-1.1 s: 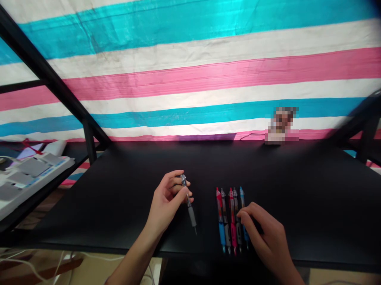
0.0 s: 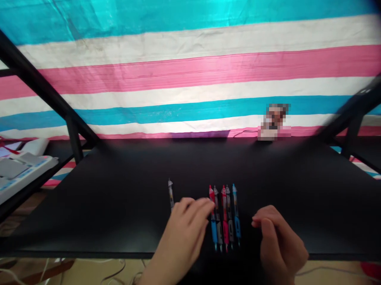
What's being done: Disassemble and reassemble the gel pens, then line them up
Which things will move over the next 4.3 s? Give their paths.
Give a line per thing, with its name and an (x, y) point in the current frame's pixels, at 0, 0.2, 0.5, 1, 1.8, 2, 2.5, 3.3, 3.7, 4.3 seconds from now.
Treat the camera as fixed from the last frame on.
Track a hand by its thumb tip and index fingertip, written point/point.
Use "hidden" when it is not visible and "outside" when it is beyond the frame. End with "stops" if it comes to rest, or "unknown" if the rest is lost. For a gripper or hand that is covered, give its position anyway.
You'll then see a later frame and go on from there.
red gel pen with blue grip: (213, 219) (213, 219) (208, 218) (220, 216) (225, 218) (222, 218) (215, 217) (212, 217) (211, 216) (212, 220)
left hand: (200, 218)/(214, 204) (201, 225)/(218, 223) (204, 223)/(214, 232) (209, 215)/(223, 212) (191, 217)/(199, 213) (186, 218)/(193, 219) (180, 214)/(187, 216) (180, 210)/(179, 220) stops
right hand: (264, 218)/(255, 228) (272, 220)/(261, 229) (271, 217)/(260, 230) (241, 219)/(241, 232) (250, 214)/(249, 238) (250, 214)/(251, 240) (240, 221)/(239, 231) (240, 220)/(239, 227) (241, 217)/(239, 228) (241, 215)/(242, 233)

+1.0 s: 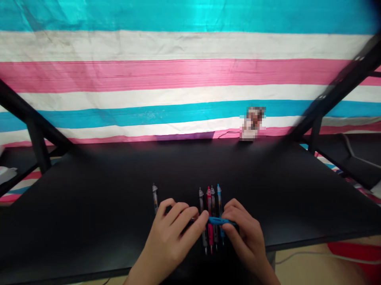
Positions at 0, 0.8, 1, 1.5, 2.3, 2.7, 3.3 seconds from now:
red gel pen with blue grip: (204, 219) (209, 220) (206, 222) (200, 221) (197, 221) (196, 220) (196, 224)
left hand: (193, 220)/(207, 215) (174, 224)/(182, 219) (170, 225)/(177, 226) (164, 222)/(170, 223) (163, 218)/(162, 228) stops
right hand: (223, 220)/(224, 234) (233, 213)/(233, 237) (233, 214)/(235, 240) (223, 222)/(223, 232) (223, 221)/(223, 228) (224, 218)/(223, 229) (224, 216)/(226, 234)

